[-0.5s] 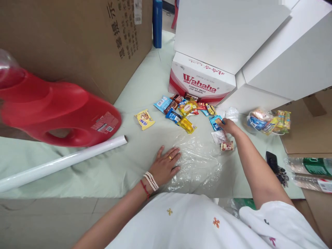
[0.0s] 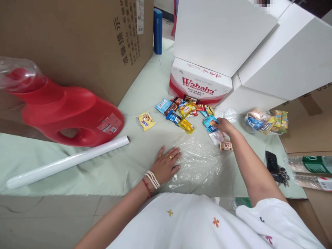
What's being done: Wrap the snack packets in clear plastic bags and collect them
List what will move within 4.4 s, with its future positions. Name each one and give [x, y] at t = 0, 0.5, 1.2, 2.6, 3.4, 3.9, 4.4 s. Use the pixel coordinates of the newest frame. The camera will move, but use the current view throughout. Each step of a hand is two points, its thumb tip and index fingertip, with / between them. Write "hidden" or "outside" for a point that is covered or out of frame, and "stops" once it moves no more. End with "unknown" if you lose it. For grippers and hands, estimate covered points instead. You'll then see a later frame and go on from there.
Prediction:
light blue snack packet: [211, 124] [205, 124] [189, 160] [192, 159] [189, 160] [190, 157] [188, 152]
clear plastic bag: [196, 161] [196, 161] [196, 161] [192, 152] [194, 162] [192, 158] [188, 153]
left hand: [180, 165]/[183, 155] [179, 166]/[182, 153] [177, 167]/[180, 154] [177, 149]/[170, 130] [172, 160]/[170, 157] [186, 159]/[189, 157] [185, 156]/[182, 152]
right hand: [214, 125]/[215, 125] [209, 130]/[207, 125] [190, 175]/[189, 159] [195, 144]/[193, 140] [198, 171]/[184, 165] [201, 161]/[196, 153] [192, 159]/[187, 160]

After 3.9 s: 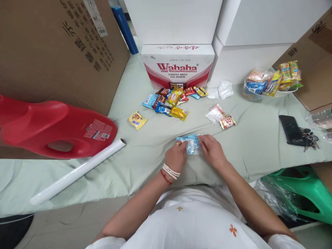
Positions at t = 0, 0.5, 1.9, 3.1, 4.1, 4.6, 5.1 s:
light blue snack packet: [190, 144] [185, 139] [235, 100] stops
clear plastic bag: [190, 144] [185, 139] [235, 100] stops
clear plastic bag: [214, 115] [214, 115] [210, 114] [207, 144] [194, 160] [184, 147] [194, 152]
left hand: [185, 146]/[188, 144] [183, 144]/[179, 140] [178, 152]/[177, 152] [199, 151]/[199, 153] [184, 149]/[177, 152] [168, 141]/[168, 149] [177, 149]/[176, 151]
right hand: [200, 144]/[194, 138] [189, 145]/[185, 147] [214, 119]/[213, 119] [216, 141]/[215, 146] [223, 137]/[224, 140] [196, 142]/[198, 145] [207, 141]/[208, 138]

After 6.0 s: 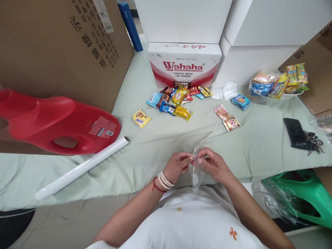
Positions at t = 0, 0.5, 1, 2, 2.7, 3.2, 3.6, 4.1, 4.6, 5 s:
clear plastic bag: [197, 165] [200, 154] [201, 148] [199, 145] [189, 148] [191, 139] [197, 142] [196, 144] [193, 148] [193, 148]
yellow snack packet: [183, 113] [183, 113] [183, 113] [183, 113] [183, 113] [183, 113] [183, 113] [183, 113] [191, 121] [191, 142]
left hand: [196, 157]/[195, 161] [195, 149]/[190, 155] [200, 143]/[195, 149] [175, 145]/[171, 148] [183, 140]/[177, 144] [172, 143]/[175, 137] [180, 159]/[179, 137] [179, 160]/[180, 141] [177, 168]/[179, 141] [163, 168]/[175, 154]
right hand: [197, 159]/[197, 160] [205, 152]/[204, 157] [206, 155]/[208, 160] [226, 151]/[226, 156] [197, 137]/[197, 139] [206, 124]/[208, 128] [221, 122]/[222, 118] [207, 136]/[205, 140] [196, 124]/[192, 117] [207, 164]/[201, 147]

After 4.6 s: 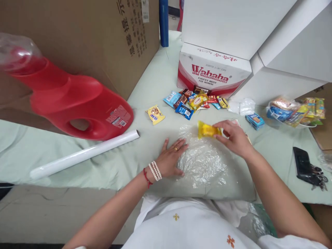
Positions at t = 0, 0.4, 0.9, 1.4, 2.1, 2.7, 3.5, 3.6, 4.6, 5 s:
clear plastic bag: [202, 158] [202, 158] [203, 145] [202, 147] [207, 149] [207, 144] [196, 148] [197, 149] [207, 141] [263, 144]
yellow snack packet: [209, 130] [202, 150] [202, 150] [202, 150] [204, 150] [196, 144] [193, 146] [195, 147] [207, 139] [263, 144]
left hand: [183, 174]/[189, 146] [171, 172]/[185, 160] [181, 147]/[179, 153] [182, 142]/[174, 125] [198, 148]/[198, 149] [195, 141]/[190, 129] [183, 148]/[180, 146] [184, 147]/[181, 150] [210, 153]/[210, 149] [200, 160]/[204, 150]
right hand: [214, 134]/[211, 127] [216, 178]/[214, 159] [224, 148]/[222, 151] [201, 131]/[200, 129] [202, 132]/[202, 126] [202, 148]/[200, 150] [197, 154]/[192, 148] [199, 154]/[192, 149] [214, 151]/[205, 146] [268, 149]/[269, 146]

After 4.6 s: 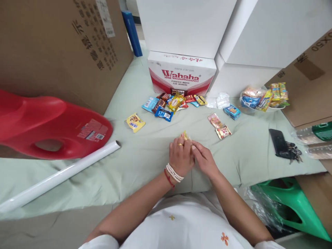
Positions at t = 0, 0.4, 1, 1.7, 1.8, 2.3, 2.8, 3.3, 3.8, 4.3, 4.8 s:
clear plastic bag: [185, 138] [239, 133] [240, 118] [243, 120] stops
yellow snack packet: [185, 137] [239, 133] [240, 118] [243, 120] stops
clear plastic bag: [223, 100] [223, 100] [223, 100] [222, 108] [219, 119] [191, 151] [187, 153] [194, 166] [196, 162] [192, 152] [192, 158]
left hand: [191, 149]/[191, 145] [182, 158]/[185, 147] [155, 163]/[154, 158] [155, 162]/[157, 163] [164, 159]/[165, 161] [195, 158]/[190, 159] [190, 158]/[187, 155] [192, 160]/[192, 160] [178, 153]/[177, 156] [180, 148]/[179, 153] [178, 140]/[176, 146]
right hand: [192, 146]/[185, 144] [244, 136]/[245, 133] [244, 113]/[243, 111] [224, 110]/[227, 113] [222, 124]/[224, 127] [201, 161]/[203, 163] [207, 155]/[207, 156] [217, 181]/[215, 184] [208, 153]/[206, 155] [210, 142]/[207, 145] [199, 153]/[200, 158]

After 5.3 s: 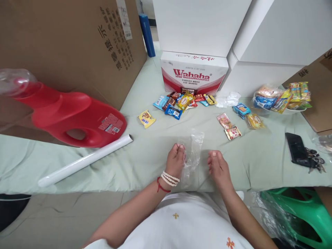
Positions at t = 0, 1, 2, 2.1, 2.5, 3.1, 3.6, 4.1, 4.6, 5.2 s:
clear plastic bag: [193, 154] [183, 148] [191, 138] [187, 141] [187, 141] [187, 141] [187, 141] [187, 141] [187, 141] [177, 134]
yellow snack packet with white label: [185, 101] [185, 101] [185, 101] [185, 101] [191, 104] [213, 160] [236, 158] [182, 142] [186, 142] [186, 142]
left hand: [186, 143]/[183, 151] [161, 145]/[161, 150] [178, 153]/[180, 139] [179, 154]/[180, 139] [184, 160]/[178, 140] [179, 152]/[175, 137] [178, 156]/[173, 136] [171, 160]/[168, 140] [167, 163]/[169, 159] [159, 141]/[152, 135]
right hand: [207, 153]/[206, 155] [214, 146]/[213, 140] [216, 119]/[213, 118] [206, 111]/[201, 108] [190, 109]/[190, 102] [217, 164]/[212, 154] [242, 163]/[235, 156] [188, 145]/[182, 136] [210, 159]/[206, 161] [187, 122]/[186, 117]

